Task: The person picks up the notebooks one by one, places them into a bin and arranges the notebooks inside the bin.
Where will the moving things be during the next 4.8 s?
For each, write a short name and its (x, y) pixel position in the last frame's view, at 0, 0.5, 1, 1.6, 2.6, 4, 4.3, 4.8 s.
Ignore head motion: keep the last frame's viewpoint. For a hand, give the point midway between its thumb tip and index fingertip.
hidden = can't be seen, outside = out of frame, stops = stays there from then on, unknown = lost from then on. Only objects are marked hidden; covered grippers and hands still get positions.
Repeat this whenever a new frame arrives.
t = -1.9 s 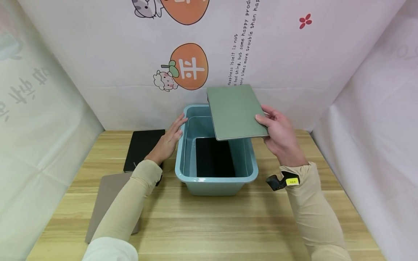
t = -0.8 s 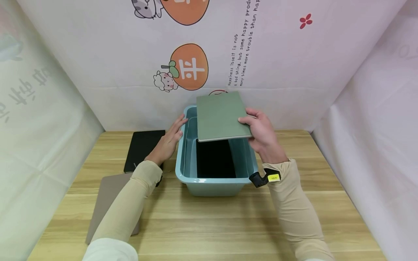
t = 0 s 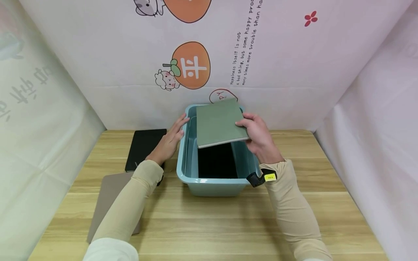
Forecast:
green notebook: (221, 123) (220, 127) (219, 128) (215, 131) (215, 161) stops
right hand: (242, 118) (243, 118) (240, 121) (235, 124) (224, 114) (246, 132) (248, 138) (251, 138)

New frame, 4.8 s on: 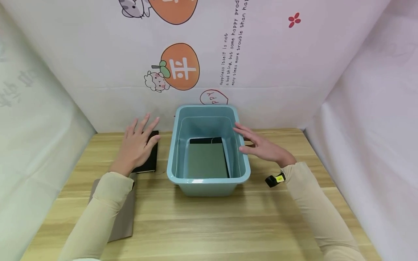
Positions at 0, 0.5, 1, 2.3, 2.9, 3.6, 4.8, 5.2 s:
gray-brown notebook: (125, 212) (125, 212) (125, 212) (125, 212) (125, 212) (125, 212) (111, 208) (110, 208)
left hand: (163, 127) (145, 131) (136, 143) (119, 162) (115, 178) (110, 192) (103, 215) (97, 212)

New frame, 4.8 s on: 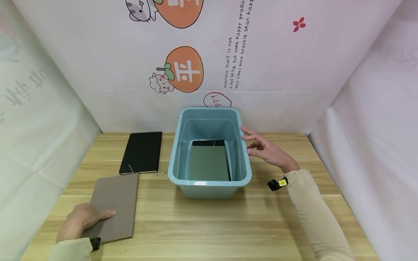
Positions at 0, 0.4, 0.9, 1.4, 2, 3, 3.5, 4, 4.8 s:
gray-brown notebook: (113, 207) (112, 207) (110, 205) (109, 201) (106, 197) (104, 180) (108, 161) (120, 146) (143, 135)
left hand: (105, 213) (99, 210) (99, 210) (93, 199) (89, 189) (81, 174) (86, 160) (97, 145) (122, 128)

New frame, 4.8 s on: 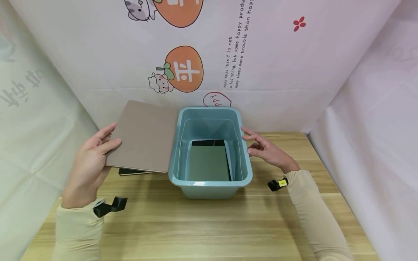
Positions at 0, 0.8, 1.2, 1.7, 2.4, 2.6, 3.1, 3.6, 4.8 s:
gray-brown notebook: (144, 136) (156, 131) (164, 128) (175, 121) (190, 119) (195, 120) (205, 124) (209, 128) (216, 151)
left hand: (122, 129) (137, 120) (147, 115) (158, 108) (176, 106) (180, 107) (192, 110) (197, 114) (211, 123)

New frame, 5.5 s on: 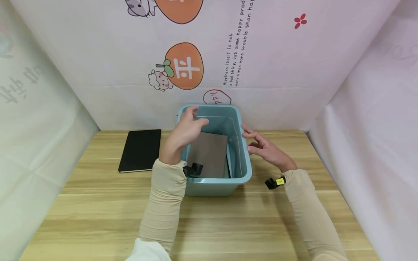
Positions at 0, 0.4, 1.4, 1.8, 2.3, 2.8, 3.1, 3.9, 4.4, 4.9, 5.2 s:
left hand: (206, 112) (204, 107) (184, 103) (174, 103) (162, 106) (151, 112) (147, 117) (135, 133) (137, 147) (138, 156) (135, 161)

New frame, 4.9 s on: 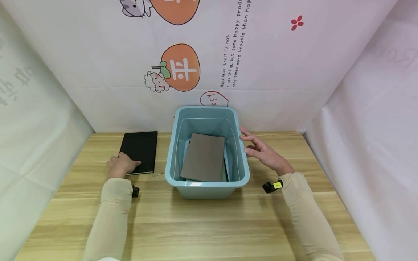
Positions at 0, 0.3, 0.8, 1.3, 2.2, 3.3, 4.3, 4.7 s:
black notebook: (138, 152) (138, 152) (137, 153) (137, 152) (133, 150) (130, 150) (124, 134) (125, 128)
left hand: (134, 159) (131, 163) (128, 164) (126, 162) (128, 155) (121, 145) (108, 130) (108, 124)

